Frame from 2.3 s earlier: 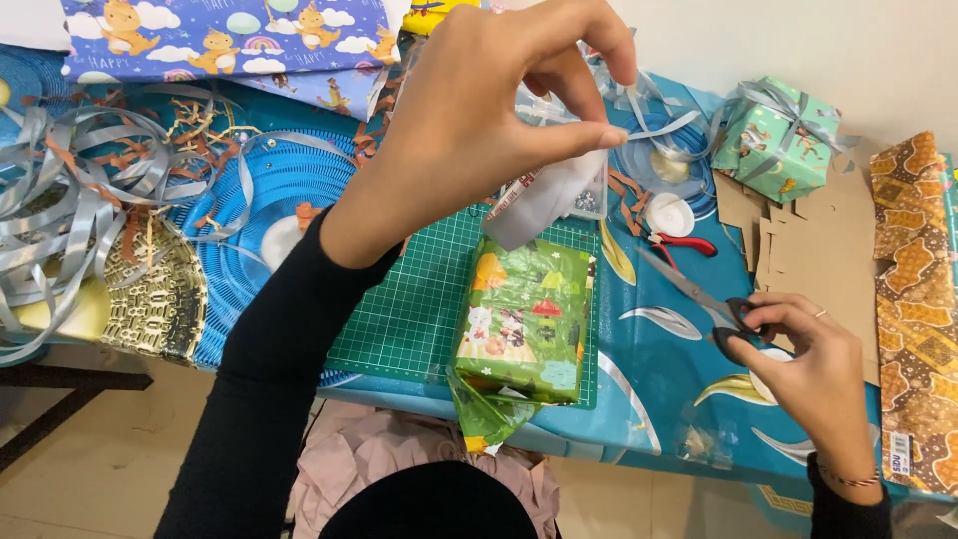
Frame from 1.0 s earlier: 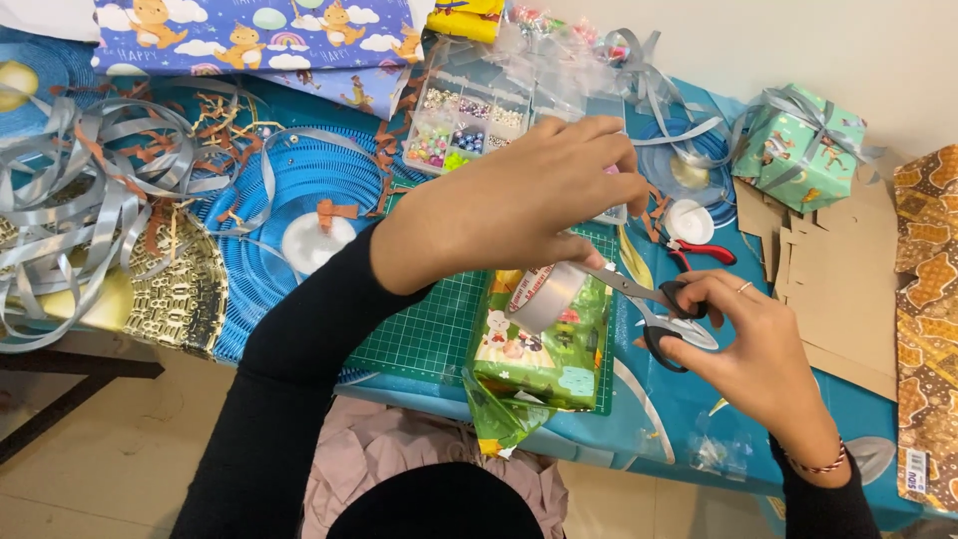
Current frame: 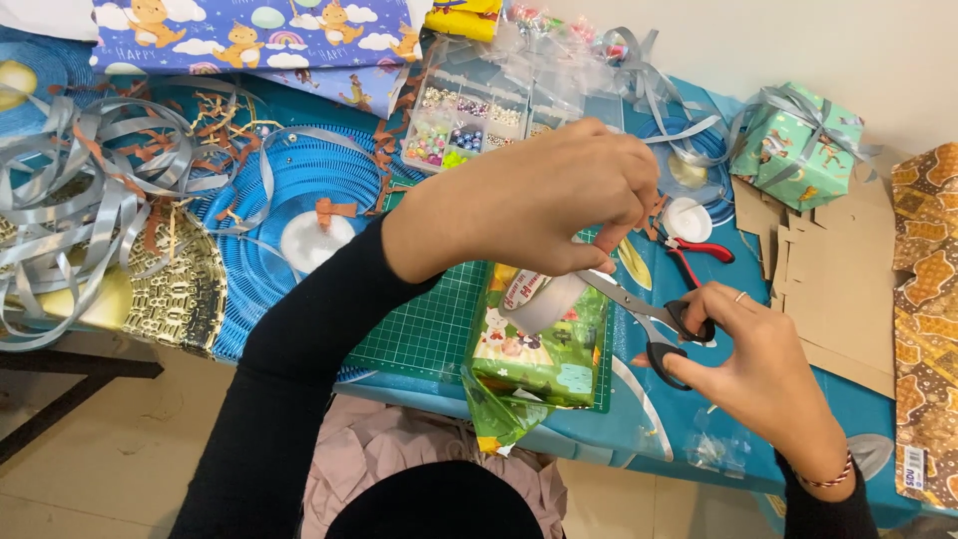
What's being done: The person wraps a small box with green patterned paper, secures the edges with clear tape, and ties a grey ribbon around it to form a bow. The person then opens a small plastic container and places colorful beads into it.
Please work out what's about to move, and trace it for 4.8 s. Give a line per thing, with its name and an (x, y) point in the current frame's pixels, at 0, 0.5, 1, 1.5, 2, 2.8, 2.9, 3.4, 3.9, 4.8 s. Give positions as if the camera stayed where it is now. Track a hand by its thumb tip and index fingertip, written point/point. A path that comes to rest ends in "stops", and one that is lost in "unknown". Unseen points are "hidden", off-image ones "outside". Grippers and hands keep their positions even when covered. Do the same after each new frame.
roll of clear tape: (542, 298) (538, 293) (411, 245) (370, 263) stops
black-handled scissors: (647, 314) (647, 325) (701, 337) (695, 341) (678, 338) stops
small strip of clear tape: hidden hidden (438, 316) (428, 356) (521, 464) (540, 448) (561, 437) (534, 473) (558, 475) (582, 446)
left hand: (602, 250)/(576, 250) (614, 232)/(603, 288) (449, 315)/(400, 259) (425, 372)/(379, 382) (520, 449)/(410, 514) (542, 457)/(461, 488) (548, 452)/(474, 480) (489, 412)/(509, 410) (502, 402)/(515, 397) (521, 406)/(525, 403)
right hand: (659, 353)/(696, 342) (664, 362)/(707, 350) (718, 370)/(738, 364) (708, 373)/(720, 361) (563, 468)/(533, 423) (553, 447)/(549, 450) (577, 427)/(571, 434) (539, 464)/(539, 471) (526, 437)/(568, 459) (568, 405)/(578, 431)

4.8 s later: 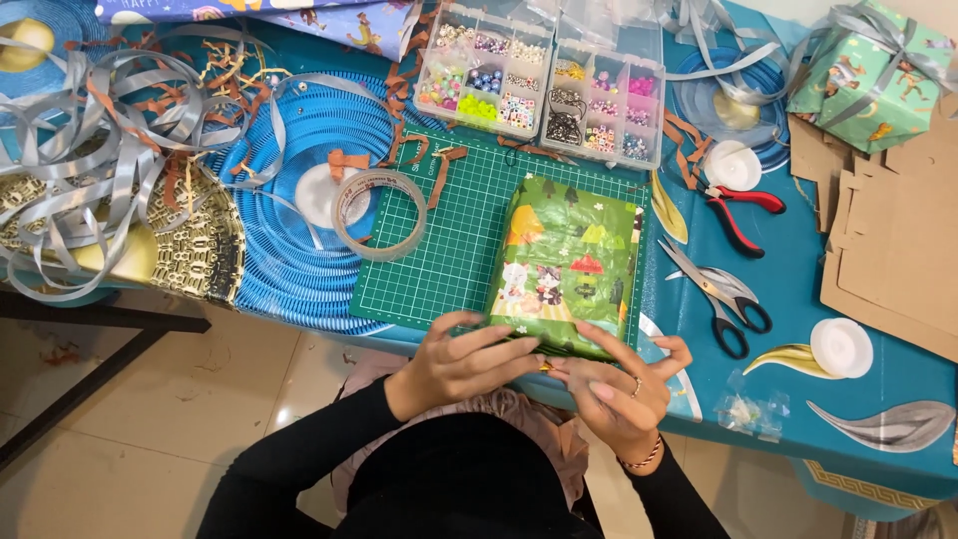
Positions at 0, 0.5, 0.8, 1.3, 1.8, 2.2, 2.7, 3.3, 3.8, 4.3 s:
small strip of clear tape: (597, 401) (608, 401) (625, 385) (636, 367) hidden hidden hidden hidden hidden hidden
left hand: (537, 361)/(539, 357) (528, 351)/(544, 348) (542, 347)/(538, 329) (536, 346)/(544, 323) (542, 342)/(542, 313) (540, 338)/(547, 319) (539, 329)/(564, 338) (528, 327)/(559, 319) (529, 328)/(558, 319) (524, 319)/(558, 318)
right hand: (585, 360)/(592, 385) (543, 361)/(608, 384) (554, 347)/(629, 392) (565, 343)/(645, 368) (564, 465)/(570, 381) (561, 437)/(557, 355) (571, 431)/(556, 359) (539, 437)/(528, 392) (552, 406)/(555, 359) (560, 394)/(558, 362)

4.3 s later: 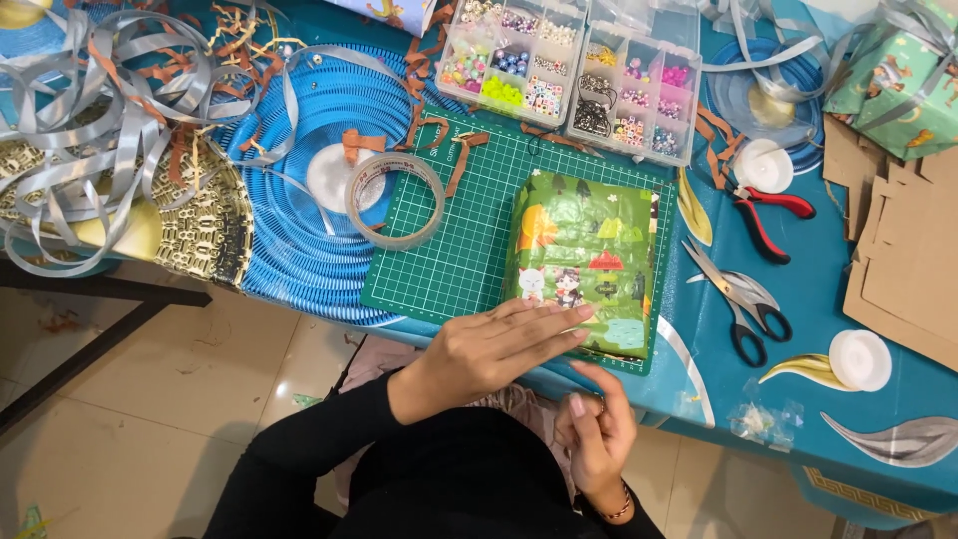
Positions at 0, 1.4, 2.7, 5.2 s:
left hand: (548, 322)/(587, 326) (467, 296)/(488, 286) (317, 156)/(327, 143) (57, 95)/(57, 94)
right hand: (576, 398)/(574, 363) (610, 352)/(657, 309) (604, 387)/(613, 337) unknown

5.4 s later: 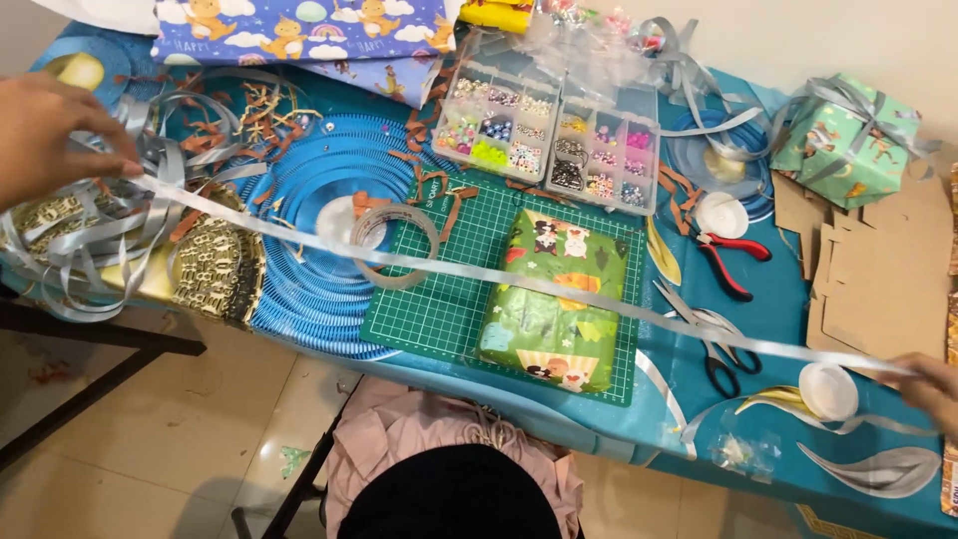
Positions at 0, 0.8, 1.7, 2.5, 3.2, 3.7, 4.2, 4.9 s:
box wrapped in green forest-print paper: (554, 299) (550, 303) (702, 412) (523, 299) (512, 291) (509, 284) (515, 288) (534, 282)
long grey satin ribbon: (524, 281) (543, 285) (519, 323) (595, 331) (581, 333) (583, 312) (602, 307) (622, 295)
left hand: (145, 176)/(136, 154) (505, 287)/(488, 285) (446, 267)/(440, 294) (443, 272)/(434, 281) (471, 279)/(447, 290) (465, 276)/(439, 294) (413, 270)/(416, 249) (443, 176)/(420, 209)
right hand: (871, 379)/(863, 366) (521, 411)/(532, 354) (811, 415)/(763, 336) (602, 307)/(612, 268) (599, 339)/(600, 337) (589, 320)/(587, 328) (660, 299)/(651, 322) (706, 280)/(686, 293)

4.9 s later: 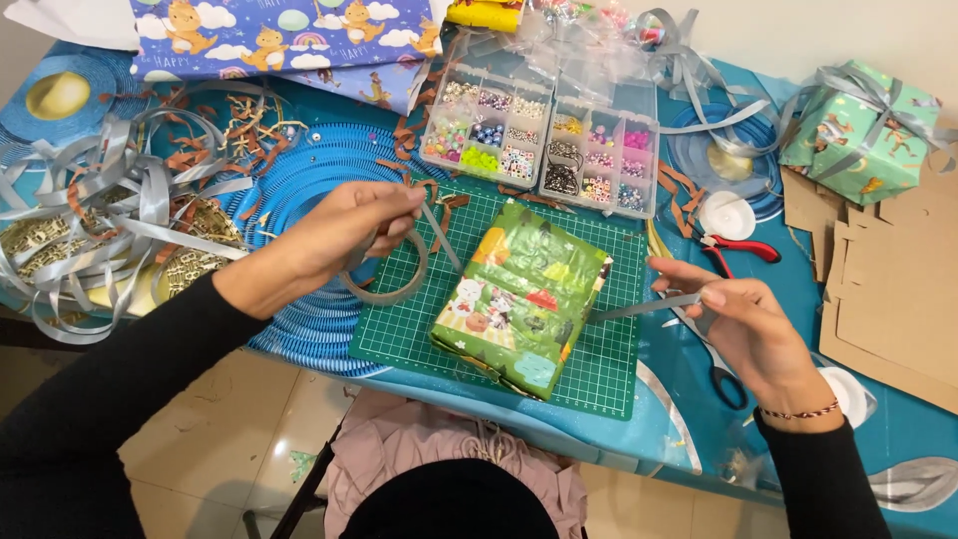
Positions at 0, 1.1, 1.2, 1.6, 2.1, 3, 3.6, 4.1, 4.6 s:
box wrapped in green forest-print paper: (521, 299) (521, 307) (520, 297) (522, 290) (515, 278) (513, 277) (518, 278) (520, 275) (510, 287)
long grey satin ribbon: (614, 313) (633, 295) (620, 286) (629, 293) (631, 267) (606, 297) (621, 291) (622, 301) (614, 293)
round white plastic lid: (841, 398) (841, 398) (841, 398) (841, 398) (756, 351) (645, 288) (950, 303) (933, 311) hidden
left hand: (423, 192)/(400, 228) (444, 161)/(485, 162) (474, 189)/(481, 178) (460, 311)/(509, 291) (464, 347)/(509, 296) (466, 348)/(506, 271) (466, 349)/(510, 266) (464, 352)/(509, 264) (407, 232)/(442, 226)
right hand: (704, 294)/(683, 308) outside/(807, 244) outside/(766, 205) (922, 220)/(871, 223) outside (623, 322)/(644, 219) (942, 299)/(938, 261) (927, 307)/(944, 280) (804, 286)/(798, 289)

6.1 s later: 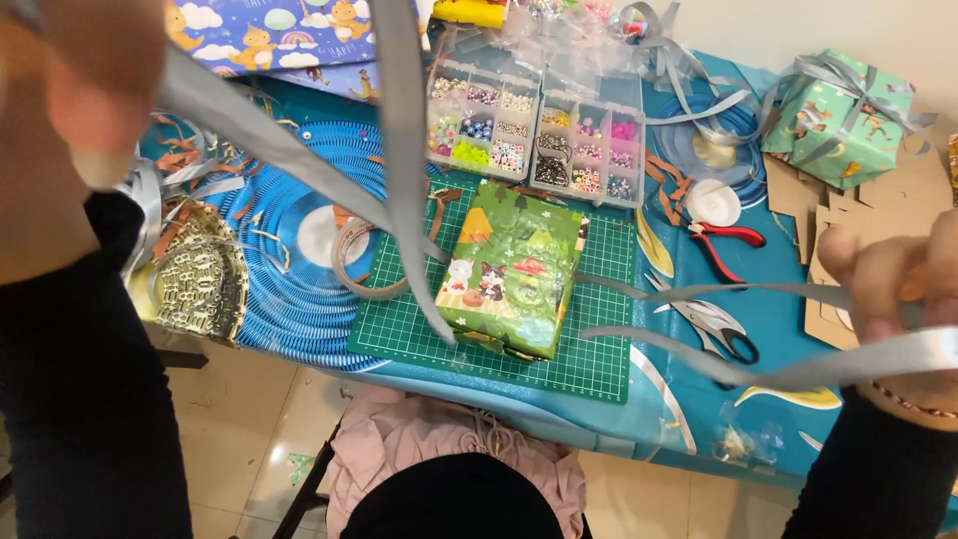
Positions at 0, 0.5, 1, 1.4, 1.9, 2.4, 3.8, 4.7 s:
long grey satin ribbon: (614, 286) (624, 260) (600, 241) (595, 273) (596, 307) (593, 274) (520, 264) (523, 267)
right hand: (932, 349)/(951, 321) (657, 151)/(670, 136) (703, 170)/(600, 211) (701, 211)/(672, 200) (635, 354)/(612, 343) (624, 282)/(627, 285) (586, 270)/(582, 292) (608, 294)/(607, 284)

